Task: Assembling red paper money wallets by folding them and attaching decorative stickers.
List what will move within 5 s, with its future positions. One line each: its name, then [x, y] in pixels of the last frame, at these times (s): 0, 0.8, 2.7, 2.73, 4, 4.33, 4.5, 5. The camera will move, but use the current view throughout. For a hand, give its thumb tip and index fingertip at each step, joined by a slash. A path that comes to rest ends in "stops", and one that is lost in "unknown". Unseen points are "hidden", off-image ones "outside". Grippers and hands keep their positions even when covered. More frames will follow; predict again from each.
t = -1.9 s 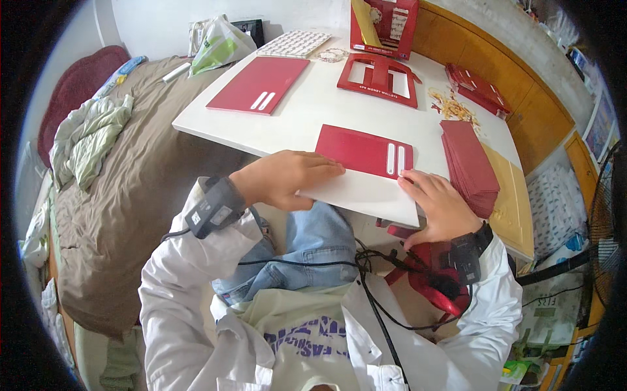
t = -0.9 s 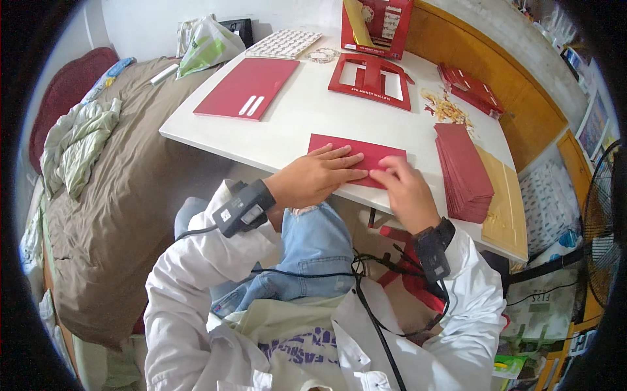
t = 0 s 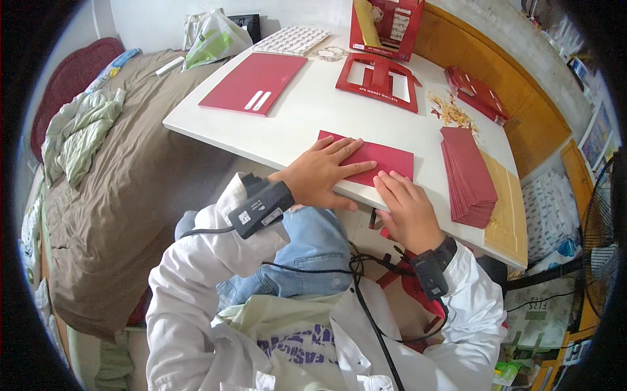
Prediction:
folded red paper money wallet: [365, 161] [365, 162] [356, 162] [356, 162] [351, 164] stops
left hand: [352, 208]/[376, 162] [337, 200]/[361, 168] [346, 168]/[350, 135] [345, 169]/[349, 136] [338, 167]/[345, 135] stops
right hand: [383, 213]/[377, 178] [383, 215]/[378, 180] [523, 213]/[523, 210] [521, 216]/[522, 213] [515, 234]/[515, 234] stops

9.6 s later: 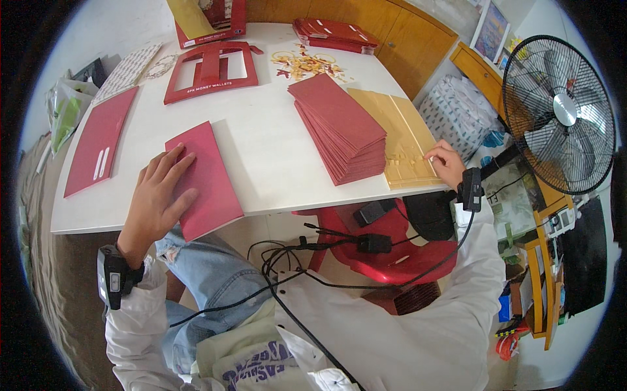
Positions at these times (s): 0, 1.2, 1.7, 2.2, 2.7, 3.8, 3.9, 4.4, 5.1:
small square adhesive foam pad: [424, 158] [211, 145] [211, 146] [206, 152] [200, 148] [198, 163] stops
left hand: [191, 194]/[188, 154] [212, 200]/[194, 160] stops
right hand: [433, 158]/[428, 158] [225, 140]/[212, 131] [227, 140]/[207, 130] [212, 148]/[216, 142] [209, 153]/[208, 143] [210, 160]/[210, 152] [210, 159]/[209, 152] [213, 157]/[210, 152] [216, 159]/[211, 156]

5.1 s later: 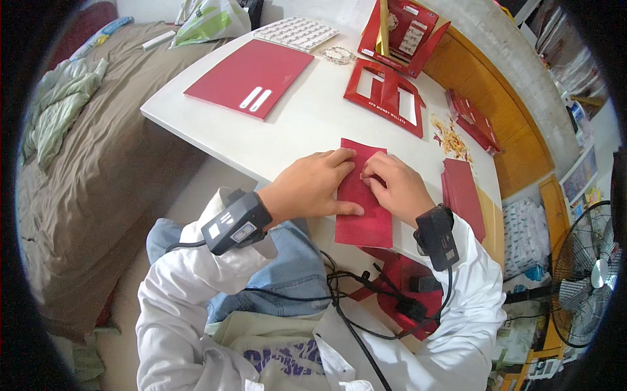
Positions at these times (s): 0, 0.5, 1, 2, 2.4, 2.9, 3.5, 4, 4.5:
right hand: [373, 180]/[371, 174] [373, 177]/[369, 170] [373, 176]/[369, 170] [377, 166]/[380, 162] [400, 157]/[397, 147] [368, 176]/[367, 170] [450, 135]/[455, 133] [460, 139]/[462, 139] [460, 138]/[465, 140]

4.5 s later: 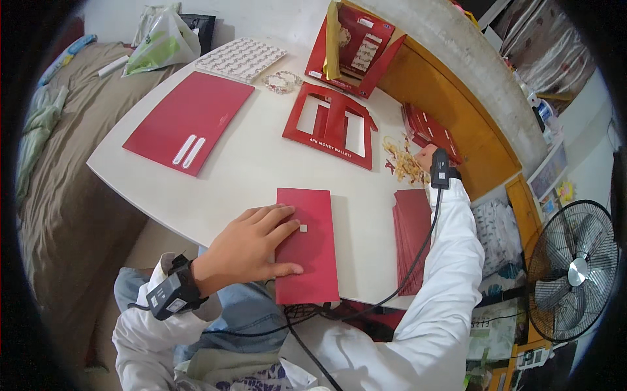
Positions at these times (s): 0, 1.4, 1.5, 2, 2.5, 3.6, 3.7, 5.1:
round white wreath decoration: [282, 81] [282, 81] [282, 81] [278, 81] [280, 80] [315, 70] [329, 73] [333, 222]
right hand: [416, 155]/[422, 157] [279, 98]/[281, 98] [272, 94]/[274, 95] [275, 95]/[279, 94] [282, 86]/[282, 81] [317, 72]/[319, 73] [329, 75]/[333, 75] [345, 218]/[344, 192]

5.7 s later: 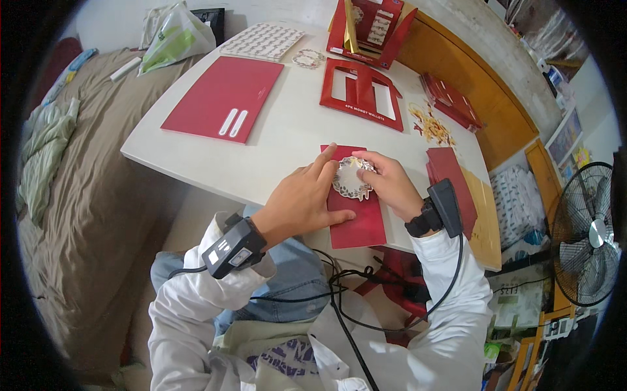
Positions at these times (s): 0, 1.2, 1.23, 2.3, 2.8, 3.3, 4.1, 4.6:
folded red paper money wallet: [353, 195] [352, 195] [351, 196] [349, 193] [351, 193] [348, 202] [350, 208] [352, 207]
left hand: [349, 214]/[331, 166] [348, 214]/[337, 168] [348, 214]/[337, 167] [346, 214]/[332, 173] [348, 213]/[333, 174] [336, 258]/[340, 212] [322, 234]/[332, 224] [325, 228]/[339, 216]
right hand: [358, 173]/[350, 156] [353, 195]/[348, 170] [353, 195]/[348, 166] [354, 188]/[344, 179] [367, 183]/[363, 166] [366, 211]/[369, 188] [362, 254]/[356, 233] [365, 246]/[356, 225]

